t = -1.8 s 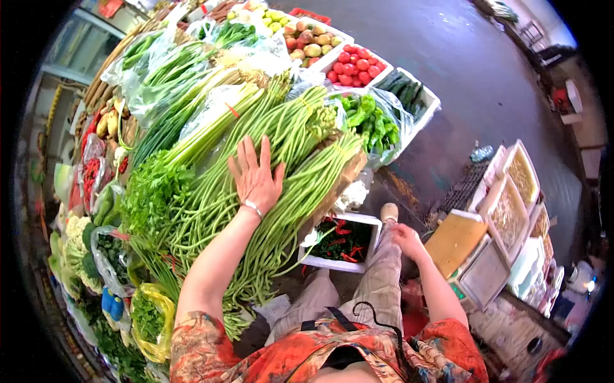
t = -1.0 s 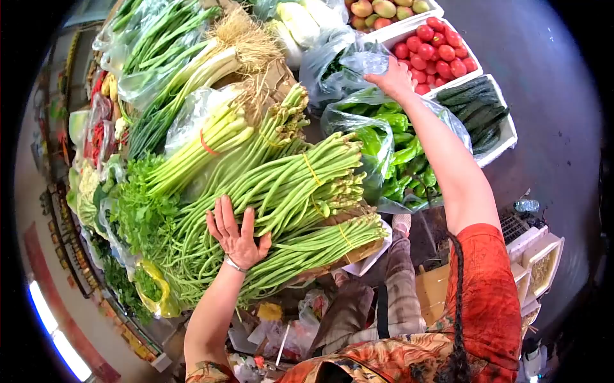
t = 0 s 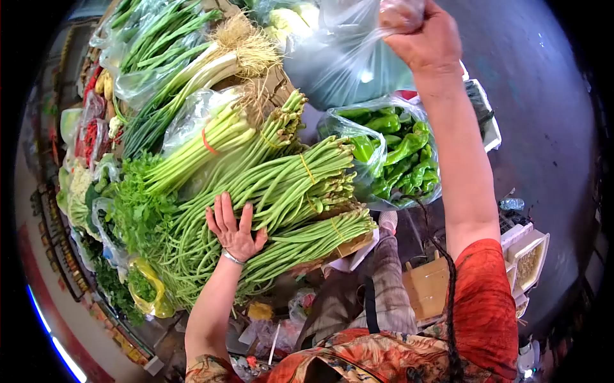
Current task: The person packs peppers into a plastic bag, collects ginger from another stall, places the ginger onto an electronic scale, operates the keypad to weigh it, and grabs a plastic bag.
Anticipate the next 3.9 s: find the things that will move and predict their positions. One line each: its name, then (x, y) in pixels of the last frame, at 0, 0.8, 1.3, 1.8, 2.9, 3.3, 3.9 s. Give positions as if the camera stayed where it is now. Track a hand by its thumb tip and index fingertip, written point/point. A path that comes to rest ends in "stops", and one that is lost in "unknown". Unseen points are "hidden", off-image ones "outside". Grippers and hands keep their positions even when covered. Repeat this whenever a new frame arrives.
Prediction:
clear plastic bag of small green peppers: (350, 57) (482, 329) (406, 330) (390, 332) (387, 288) (383, 274) (374, 271)
left hand: (263, 225)/(246, 201) (261, 233)/(249, 220) (266, 228)/(256, 219) (366, 318)/(366, 295) (357, 306)/(359, 302) (347, 296)/(351, 292) (337, 311)/(339, 308)

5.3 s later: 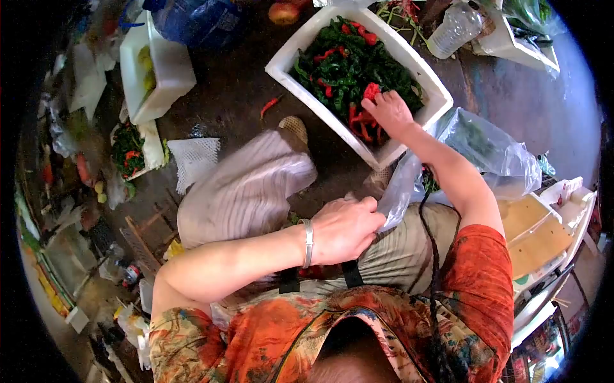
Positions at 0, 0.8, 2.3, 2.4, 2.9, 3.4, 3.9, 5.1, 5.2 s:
clear plastic bag of small green peppers: (470, 155) (467, 155) (463, 153) (462, 154) (459, 158) (462, 150) (486, 162) (499, 228) (451, 206)
handful of long red chili peppers: (366, 117) (363, 118) (368, 108) (368, 108) (378, 103) (356, 105) (361, 105) (413, 257) (487, 273)
right hand: (381, 111)/(370, 103) (377, 123)/(355, 111) (378, 124)/(371, 89) (377, 125)/(371, 89) (375, 115)/(378, 82) (352, 122)/(365, 88) (359, 119)/(367, 77) (411, 284)/(413, 238) (482, 341)/(497, 179)

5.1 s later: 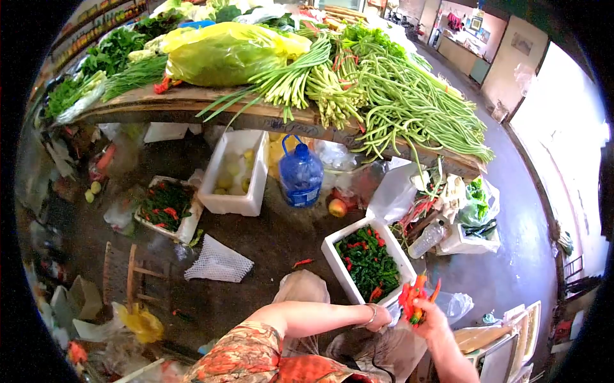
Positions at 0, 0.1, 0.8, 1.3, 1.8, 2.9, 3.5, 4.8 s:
clear plastic bag of small green peppers: (446, 308) (421, 306) (420, 305) (425, 295) (438, 280) (412, 284) (428, 279) (426, 281)
handful of long red chili peppers: (415, 299) (435, 258) (379, 52) stops
small handful of red chili peppers: hidden hidden (381, 237) (381, 237) (382, 230) (385, 240) (362, 241) (355, 250)
left hand: (376, 326)/(377, 325) (376, 326)/(377, 325) (380, 323)/(381, 323) (401, 318)/(399, 315) (396, 320)/(397, 314) (386, 319)/(390, 311) stops
right hand: (419, 300)/(415, 292) (437, 259)/(433, 250) (423, 196)/(413, 189) (407, 265)/(402, 263) (368, 245)/(374, 230) (382, 247)/(384, 242) (363, 248)/(360, 245) (356, 263)/(354, 259)

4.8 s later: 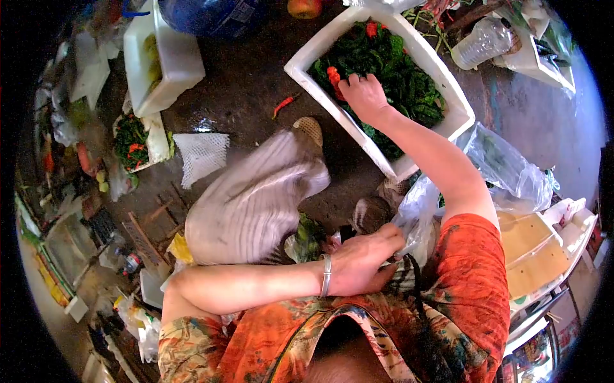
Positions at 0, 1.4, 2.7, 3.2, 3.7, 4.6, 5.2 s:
clear plastic bag of small green peppers: (491, 177) (498, 270) (499, 194) (492, 190) (480, 193) (472, 190) (484, 198)
white foam box: (380, 91) (380, 91) (380, 91) (380, 91) (380, 91) (379, 98) (354, 118)
pile of wrinkled green peppers: (386, 84) (386, 84) (386, 84) (386, 84) (386, 84) (382, 98) (354, 115)
left hand: (389, 271)/(401, 246) (439, 270)/(440, 255) (409, 240)/(408, 230) (411, 222)/(415, 213) (378, 211)/(371, 211) (352, 124)/(346, 122) (311, 158)/(304, 144)

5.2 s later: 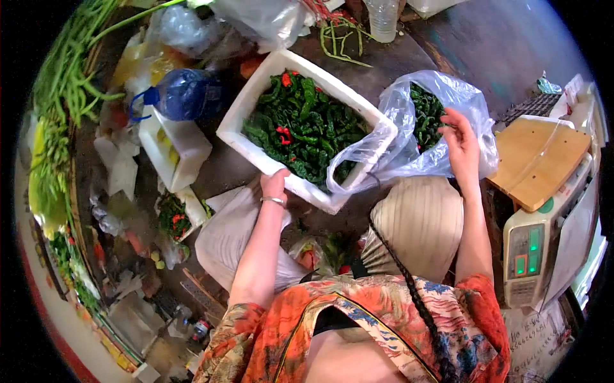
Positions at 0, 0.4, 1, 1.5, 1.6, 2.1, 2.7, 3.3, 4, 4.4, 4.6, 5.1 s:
clear plastic bag of small green peppers: (427, 126) (441, 135) (451, 119) (464, 124) (470, 127) (491, 140) (434, 180) (432, 171) (436, 162) (426, 157) (423, 150) (422, 149)
white foam box: (306, 129) (286, 155) (270, 140) (299, 88) (309, 73) (381, 71) (430, 66) (417, 60) (422, 64) (451, 63) (462, 55) (466, 45)
pile of wrinkled green peppers: (305, 127) (289, 152) (274, 136) (300, 85) (309, 70) (380, 66) (428, 56) (412, 53) (413, 58) (443, 53) (452, 49) (461, 42)
left hand: (287, 170)/(281, 163) (260, 205)/(253, 192) (221, 215)/(215, 199) (211, 162)/(203, 138) (210, 141)/(202, 116) (266, 97)/(262, 78) (348, 39)/(332, 28) (351, 66)/(333, 22) (354, 61)/(331, 12) (384, 62)/(360, 13) (368, 47)/(333, 17) (392, 124)/(390, 123)
right hand: (447, 130)/(448, 112) (478, 157)/(500, 125) (451, 165)/(458, 139) (465, 151)/(461, 142) (470, 147)/(464, 139) (496, 130)/(486, 118) (447, 138)/(435, 130) (510, 98)/(500, 91) (489, 69)/(505, 69) (501, 67)/(501, 60) (519, 69)/(518, 62) (527, 77)/(527, 73)

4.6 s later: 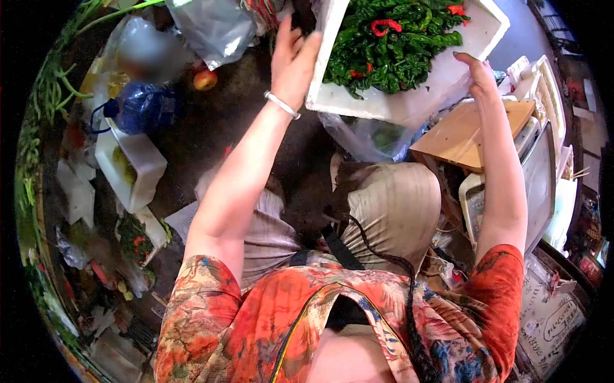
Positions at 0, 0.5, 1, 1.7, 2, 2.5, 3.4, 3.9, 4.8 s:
clear plastic bag of small green peppers: (372, 137) (371, 134) (355, 128) (302, 128) (296, 133) (288, 137) (316, 130) (340, 140) (341, 129)
white foam box: (403, 50) (407, 41) (394, 33) (367, 40) (374, 49) (371, 59) (380, 48) (368, 56) (349, 46)
pile of wrinkled green peppers: (393, 46) (402, 39) (389, 29) (361, 36) (372, 45) (374, 57) (380, 48) (349, 79) (353, 90)
left hand: (320, 45)/(290, 22) (341, 115)/(339, 116) (263, 86)/(276, 78) (232, 73)/(241, 69) (238, 69)/(242, 62) (258, 77)/(248, 68) (267, 65)/(260, 46) (282, 70)/(274, 42) (282, 67)/(253, 26)
right hand: (456, 54)/(455, 49) (464, 61)/(465, 57) (459, 58)/(460, 53) (430, 73)/(435, 67) (438, 83)/(443, 74) (439, 100)/(443, 89) (440, 94)/(444, 85) (422, 81)/(424, 74) (412, 86)/(414, 78)

